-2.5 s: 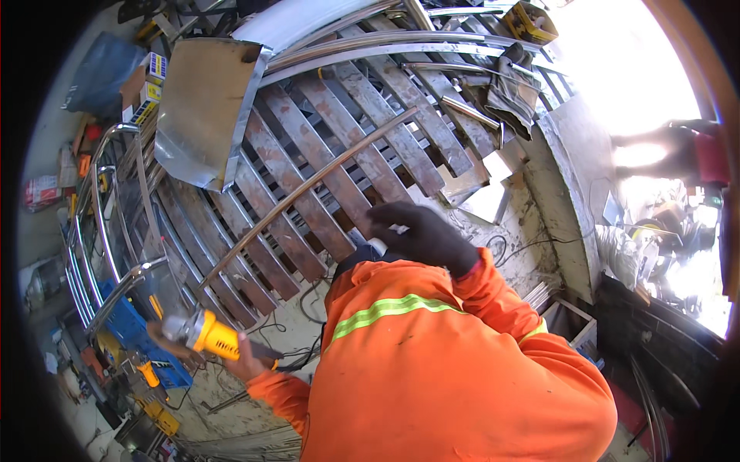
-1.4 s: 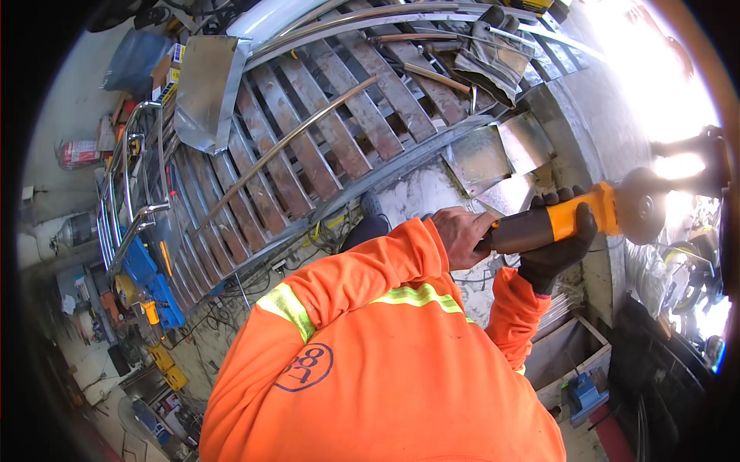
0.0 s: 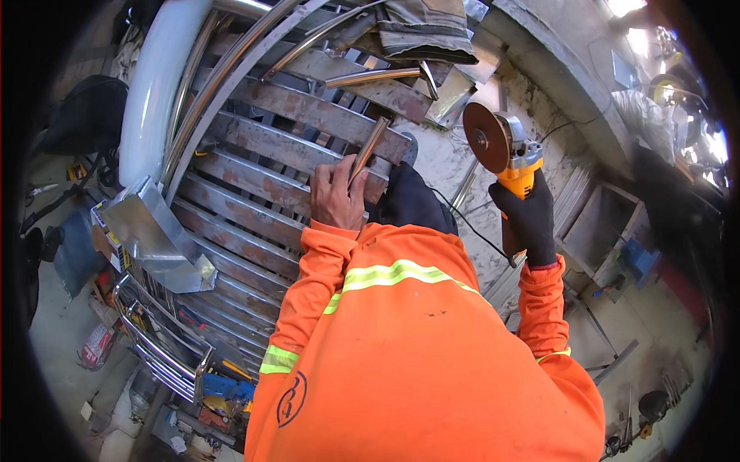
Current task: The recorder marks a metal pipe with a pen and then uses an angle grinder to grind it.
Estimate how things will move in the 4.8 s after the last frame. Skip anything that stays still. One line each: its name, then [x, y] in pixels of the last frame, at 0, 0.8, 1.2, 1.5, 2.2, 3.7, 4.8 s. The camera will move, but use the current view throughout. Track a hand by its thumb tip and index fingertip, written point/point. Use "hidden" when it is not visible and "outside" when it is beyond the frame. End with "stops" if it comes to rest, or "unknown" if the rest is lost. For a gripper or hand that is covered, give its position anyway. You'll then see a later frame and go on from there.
yellow and black angle grinder: [517, 176] [463, 151] [462, 147] [462, 146] [464, 144] [472, 140] [466, 138]
right hand: [498, 188]/[509, 168] [450, 172]/[467, 152] [449, 167]/[464, 144] [450, 168]/[464, 147] [450, 168]/[464, 143] [461, 166]/[469, 141] [455, 164]/[465, 136]

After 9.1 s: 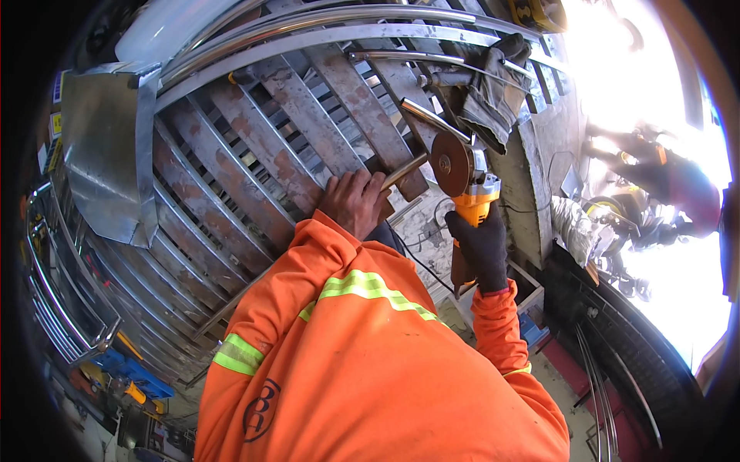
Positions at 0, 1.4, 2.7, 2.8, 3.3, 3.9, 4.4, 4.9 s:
yellow and black angle grinder: [472, 204] [473, 207] [457, 175] [432, 174] [216, 282] [195, 344] [187, 363] [168, 337]
long steel pipe: [353, 208] [305, 193] [230, 190] stops
left hand: [385, 193]/[382, 178] [362, 177]/[358, 163] [392, 270]/[405, 221] [378, 270]/[376, 216] [287, 282]/[268, 270] [272, 296]/[215, 294] [217, 340]/[213, 347] [201, 317]/[191, 336]
right hand: [453, 216]/[468, 202] [449, 217]/[460, 204] [511, 153]/[469, 106] [484, 134]/[438, 95] [201, 193]/[193, 184] [205, 326]/[193, 308] [277, 252]/[260, 249] [269, 218]/[261, 193]

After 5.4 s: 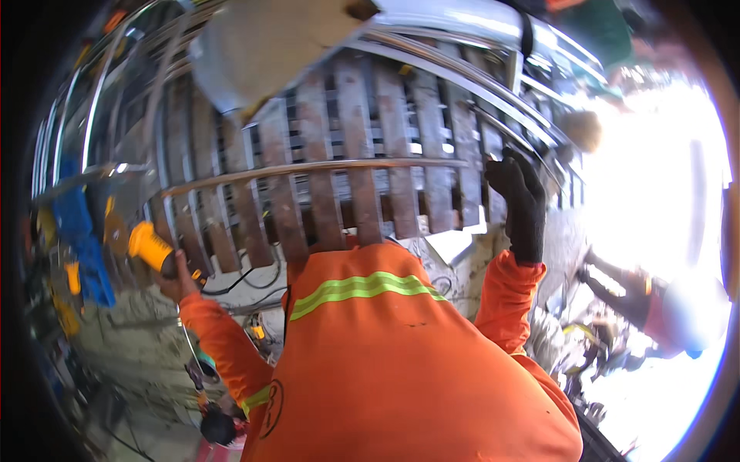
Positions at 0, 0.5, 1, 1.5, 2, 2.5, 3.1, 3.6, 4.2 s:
long steel pipe: [312, 166] [312, 166] [312, 166] [313, 162] [317, 158] [323, 169] [321, 173] [322, 187] [323, 190]
short steel pipe: [501, 177] [501, 177] [501, 177] [495, 167] [496, 164] [499, 170] [505, 169] [507, 174] [493, 161]
left hand: [177, 251]/[157, 262] [175, 233]/[144, 236] [209, 192]/[183, 185] [414, 172]/[415, 160] [425, 167]/[425, 155] [430, 169]/[427, 157] [434, 170]/[431, 156] stops
right hand: [512, 164]/[504, 152] [540, 232]/[539, 225] [522, 198]/[519, 191] [488, 182]/[499, 164] [495, 177]/[502, 166] [496, 182]/[504, 172] [501, 181]/[511, 172] [504, 186]/[514, 177] [489, 167]/[495, 156]

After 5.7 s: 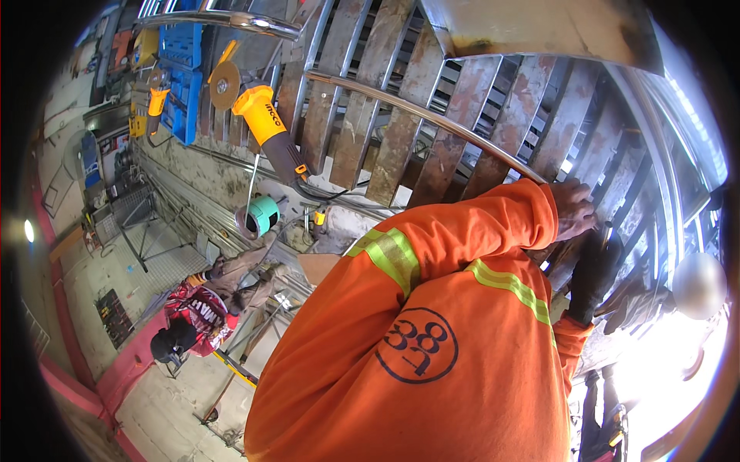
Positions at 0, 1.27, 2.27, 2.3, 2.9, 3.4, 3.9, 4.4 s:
long steel pipe: [468, 135] [467, 143] [464, 145] [464, 146] [469, 148] stops
short steel pipe: [607, 237] [610, 237] [608, 240] [608, 240] [605, 245] [614, 289] stops
right hand: [592, 236]/[608, 231] [594, 238]/[611, 229] [595, 238]/[610, 228] [595, 238]/[610, 228] [594, 243]/[613, 235] [603, 288]/[611, 286] stops

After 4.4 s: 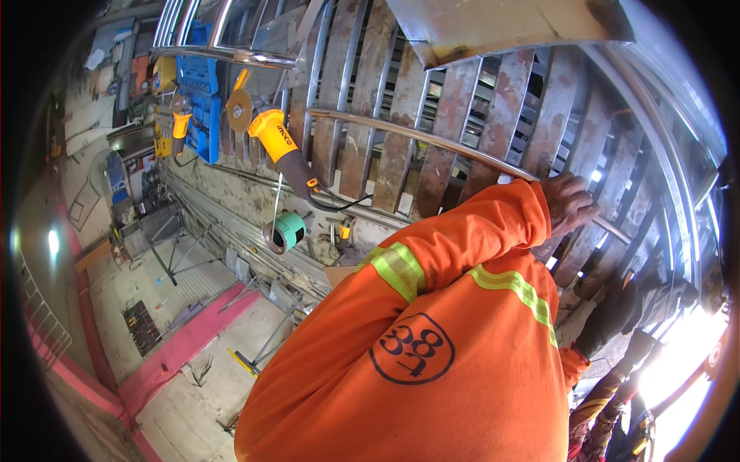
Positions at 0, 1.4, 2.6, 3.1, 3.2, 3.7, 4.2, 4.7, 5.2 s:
long steel pipe: [474, 154] [533, 181] [536, 181] [533, 180] [534, 180] [533, 179] [533, 178] [530, 176] [529, 174]
short steel pipe: [628, 281] [616, 258] [616, 256] [616, 255] [615, 255] [616, 255] [616, 255] [619, 262] [619, 268]
left hand: [587, 223]/[593, 207] [570, 205]/[585, 198] [569, 205]/[586, 198] [568, 206]/[585, 198] [568, 206]/[586, 199] [569, 204]/[585, 196] stops
right hand: [617, 282]/[628, 277] [615, 260]/[626, 253] [613, 262]/[625, 253] [613, 259]/[623, 252] [613, 259]/[623, 252] [613, 258]/[624, 250] [612, 257]/[626, 250] [616, 274]/[634, 269] [641, 321]/[648, 320]

